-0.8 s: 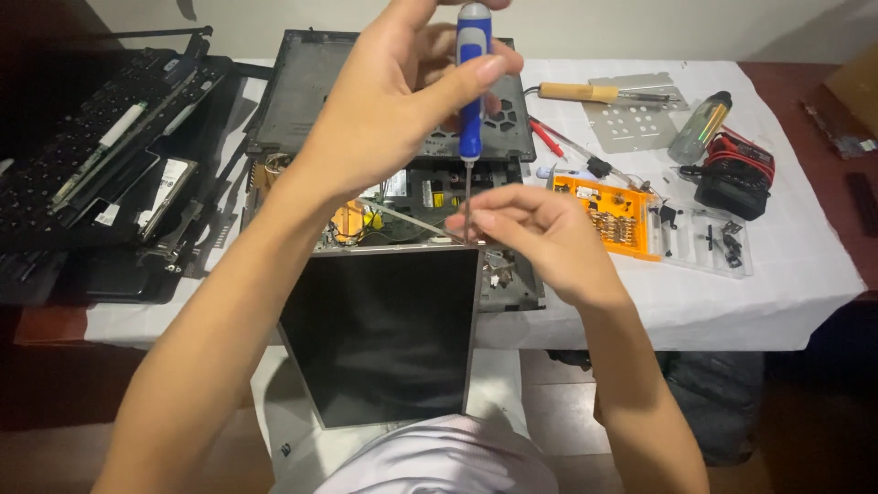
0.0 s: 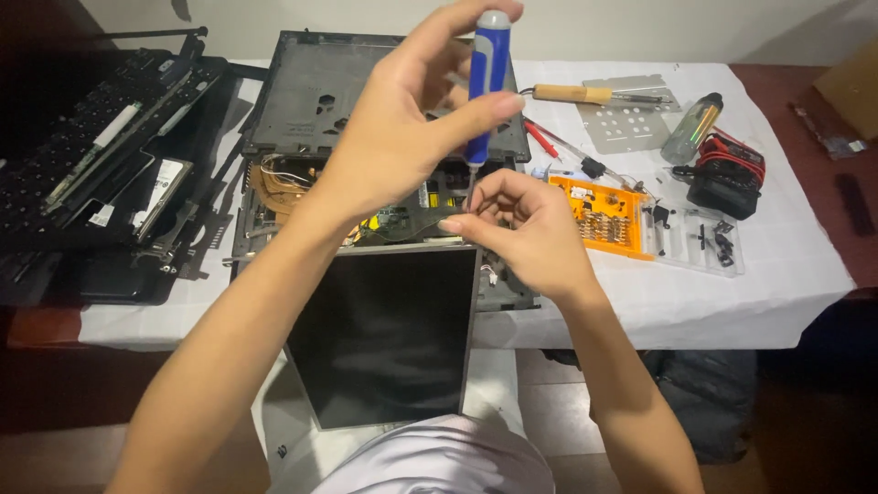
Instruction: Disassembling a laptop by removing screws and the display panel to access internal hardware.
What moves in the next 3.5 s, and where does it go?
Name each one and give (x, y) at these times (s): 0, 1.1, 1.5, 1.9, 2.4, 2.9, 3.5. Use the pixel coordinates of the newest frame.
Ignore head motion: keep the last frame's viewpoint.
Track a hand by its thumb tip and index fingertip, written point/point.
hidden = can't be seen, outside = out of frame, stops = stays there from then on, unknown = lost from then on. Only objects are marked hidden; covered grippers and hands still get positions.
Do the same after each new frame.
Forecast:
blue and gray screwdriver: (481, 118) (475, 121) (491, 124) (481, 130) (481, 141) (481, 143) (487, 134)
left hand: (517, 102)/(515, 16) (514, 139)/(501, 87) (521, 146)/(532, 95) (502, 153)/(501, 126) (502, 166)/(504, 140) (502, 173)/(502, 144) (511, 158)/(509, 129)
right hand: (445, 222)/(476, 219) (444, 211)/(483, 203) (472, 227)/(472, 214) (468, 262)/(469, 248) (466, 268)/(467, 255) stops

